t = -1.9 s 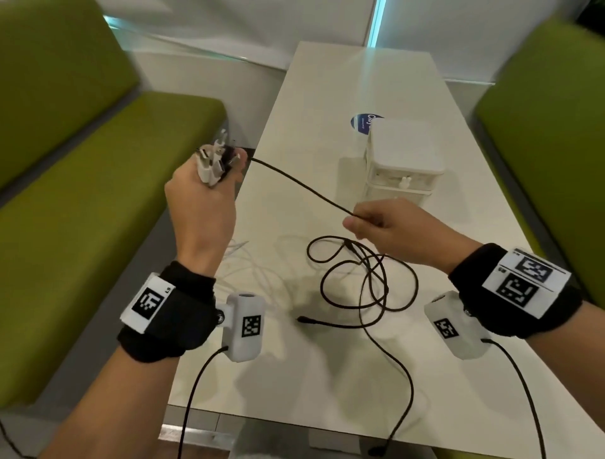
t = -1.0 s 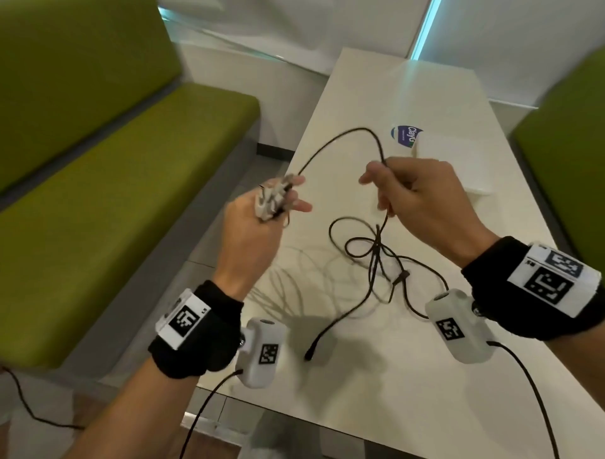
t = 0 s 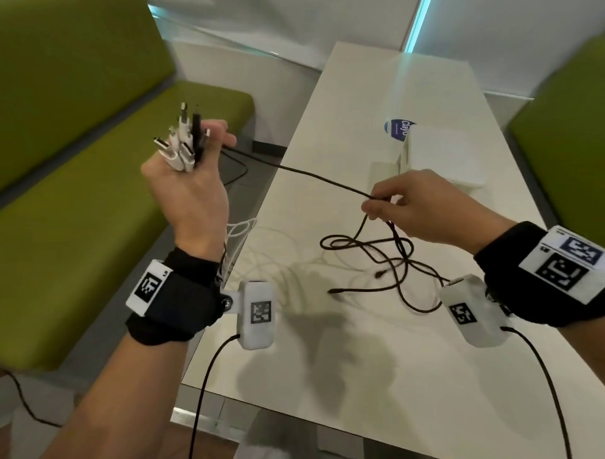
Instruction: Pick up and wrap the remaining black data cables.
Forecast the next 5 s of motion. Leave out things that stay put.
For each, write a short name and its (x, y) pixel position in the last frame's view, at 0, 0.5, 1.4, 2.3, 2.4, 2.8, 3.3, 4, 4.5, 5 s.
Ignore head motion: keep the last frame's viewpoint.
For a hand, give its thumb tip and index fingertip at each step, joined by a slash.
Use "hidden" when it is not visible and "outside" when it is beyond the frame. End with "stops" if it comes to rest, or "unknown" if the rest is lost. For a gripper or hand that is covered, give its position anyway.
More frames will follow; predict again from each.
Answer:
bundle of white and black data cables: (184, 147) (334, 235) (228, 170) (153, 189) (164, 196) (201, 208) (204, 226) (163, 216) (159, 199) (227, 250)
black data cable: (388, 257) (348, 284) (357, 273) (338, 281) (336, 282) (323, 280) (341, 243) (334, 245) (335, 245) (290, 299)
left hand: (218, 126)/(219, 129) (315, 231)/(326, 241) (239, 166)/(243, 165) (149, 196)/(156, 212) (163, 202)/(168, 220) (188, 212)/(188, 223) (195, 232)/(195, 239) (182, 214)/(190, 231) (173, 206)/(189, 206) (227, 258)/(245, 256)
right hand: (363, 203)/(372, 220) (355, 245)/(343, 254) (369, 278)/(359, 258) (341, 286)/(352, 293) (341, 286)/(352, 293) (319, 265)/(323, 273) (279, 279)/(271, 273) (180, 266)/(187, 235) (179, 264)/(175, 267) (297, 255)/(286, 252)

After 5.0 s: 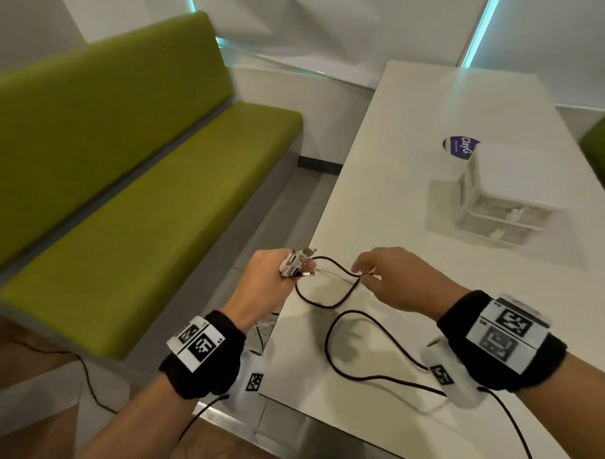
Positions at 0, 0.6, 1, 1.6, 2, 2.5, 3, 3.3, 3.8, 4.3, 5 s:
bundle of white and black data cables: (297, 264) (362, 277) (390, 280) (466, 267) (449, 263) (431, 258) (382, 203) (369, 207) (280, 168) (224, 147) (149, 12)
black data cable: (354, 317) (404, 357) (419, 357) (486, 386) (469, 383) (451, 377) (434, 364) (398, 341) (328, 353) (323, 311) (317, 270)
left hand: (296, 271)/(313, 271) (350, 276)/(349, 273) (373, 288)/(371, 287) (462, 276)/(462, 286) (441, 267)/(449, 275) (458, 283)/(445, 242) (412, 206)/(406, 243) (398, 220)/(401, 239) (322, 155)/(336, 165) (266, 138)/(280, 130) (237, 119)/(222, 144)
right hand: (363, 273)/(350, 269) (406, 296)/(392, 287) (442, 299)/(433, 270) (509, 262)/(493, 281) (467, 265)/(450, 276) (452, 246)/(425, 235) (386, 260)/(362, 237) (333, 290)/(324, 264) (268, 238)/(265, 236) (220, 186)/(202, 187) (93, 26)/(122, 20)

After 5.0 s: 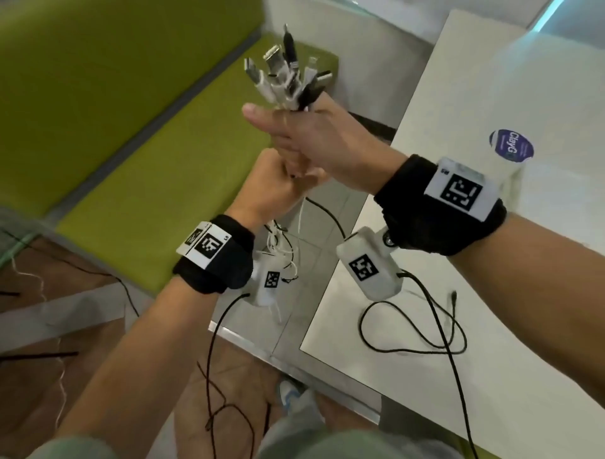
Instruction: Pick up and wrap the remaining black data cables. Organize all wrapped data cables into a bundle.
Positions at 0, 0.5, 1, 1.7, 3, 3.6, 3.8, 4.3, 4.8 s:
bundle of white and black data cables: (286, 85) (242, 96) (216, 122) (339, 154) (257, 199) (249, 205) (270, 210) (318, 146) (364, 142)
black data cable: (406, 331) (433, 272) (411, 287) (383, 234) (300, 245) hidden hidden hidden hidden
left hand: (336, 169)/(317, 184) (260, 90)/(247, 97) (213, 97)/(218, 107) (358, 228)/(333, 253) (255, 234)/(255, 236) (256, 262)/(259, 259) (269, 295)/(267, 299) (338, 227)/(331, 209) (359, 213)/(355, 219)
right hand: (248, 110)/(286, 127) (262, 24)/(251, 73) (184, 55)/(196, 115) (306, 152)/(336, 173) (226, 156)/(252, 184) (216, 141)/(226, 174) (239, 142)/(242, 169) (287, 132)/(301, 169) (332, 129)/(345, 164)

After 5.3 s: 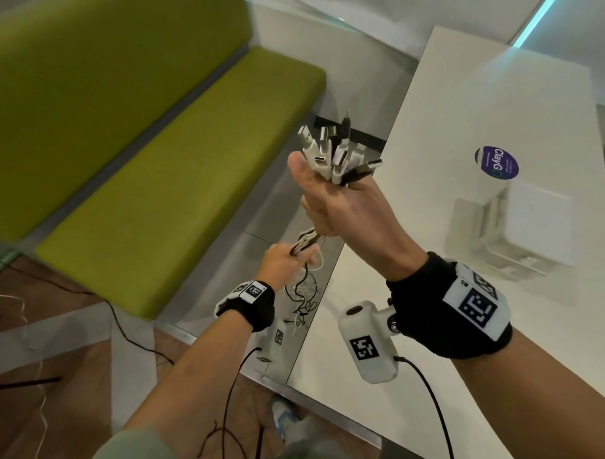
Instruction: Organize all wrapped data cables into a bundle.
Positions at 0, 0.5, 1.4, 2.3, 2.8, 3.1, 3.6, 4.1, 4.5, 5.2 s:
bundle of white and black data cables: (310, 237) (278, 236) (295, 250) (272, 238) (319, 190) (308, 218) (305, 221) (294, 237) (320, 198) (326, 219)
left hand: (315, 249)/(314, 269) (277, 251)/(260, 248) (307, 252)/(295, 276) (249, 305)/(249, 256) (317, 220)/(303, 254) (329, 231)/(288, 250) (275, 248)/(249, 267) (235, 276)/(229, 290) (317, 265)/(330, 233) (338, 230)/(319, 253)
right hand: (288, 167)/(297, 211) (241, 168)/(250, 199) (255, 186)/(289, 208) (262, 150)/(290, 182) (292, 145)/(305, 198) (344, 111)/(370, 167) (366, 98)/(392, 150) (343, 127)/(375, 175) (289, 152)/(304, 193) (330, 137)/(333, 168)

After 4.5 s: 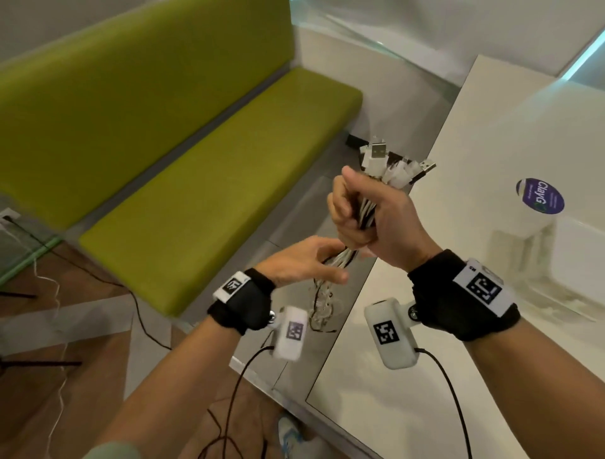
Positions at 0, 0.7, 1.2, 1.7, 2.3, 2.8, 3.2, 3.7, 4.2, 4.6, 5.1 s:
bundle of white and black data cables: (364, 218) (366, 239) (346, 255) (348, 258) (349, 263) (347, 267) (348, 265) (340, 254) (321, 262) (327, 289) (394, 344)
left hand: (353, 284)/(367, 253) (376, 250)/(353, 271) (382, 174)/(384, 172) (376, 199)/(372, 195) (413, 196)/(410, 190) (408, 180)/(409, 180) (429, 193)/(392, 208) (365, 269)/(356, 278) (290, 291)/(280, 310) (254, 291)/(258, 295) (318, 311)/(317, 308)
right hand: (342, 171)/(353, 212) (380, 159)/(381, 190) (345, 202)/(349, 223) (348, 216)/(353, 222) (343, 213)/(342, 212) (341, 212)/(338, 211) unknown

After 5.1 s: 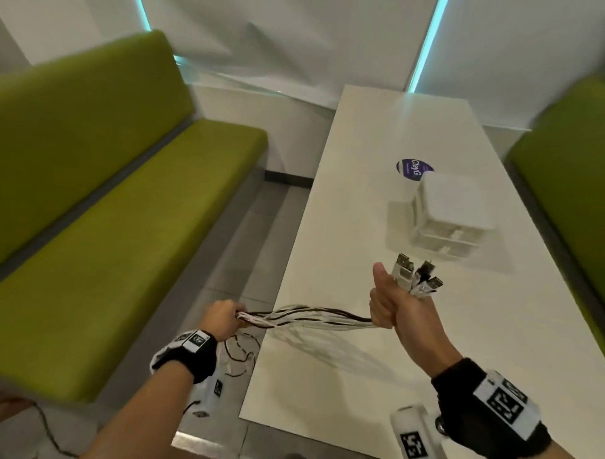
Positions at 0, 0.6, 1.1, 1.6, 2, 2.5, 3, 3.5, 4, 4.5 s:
bundle of white and black data cables: (317, 318) (398, 318) (455, 342) (459, 350) (443, 312) (456, 302) (461, 332) (472, 325) (472, 304) (473, 313)
left hand: (247, 323)/(246, 321) (404, 338)/(388, 325) (438, 349)/(403, 340) (437, 349)/(403, 353) (438, 322)/(416, 325) (439, 310)/(421, 309) (421, 328)/(417, 342) (437, 323)/(401, 332) (425, 301)/(415, 321) (448, 312)/(426, 324)
right hand: (372, 265)/(402, 298) (403, 257)/(436, 291) (480, 286)/(517, 320) (471, 299)/(495, 328) (433, 296)/(425, 312) (443, 286)/(451, 333) (441, 325)/(434, 359) (446, 316)/(456, 353) (450, 292)/(466, 328) (446, 294)/(462, 330)

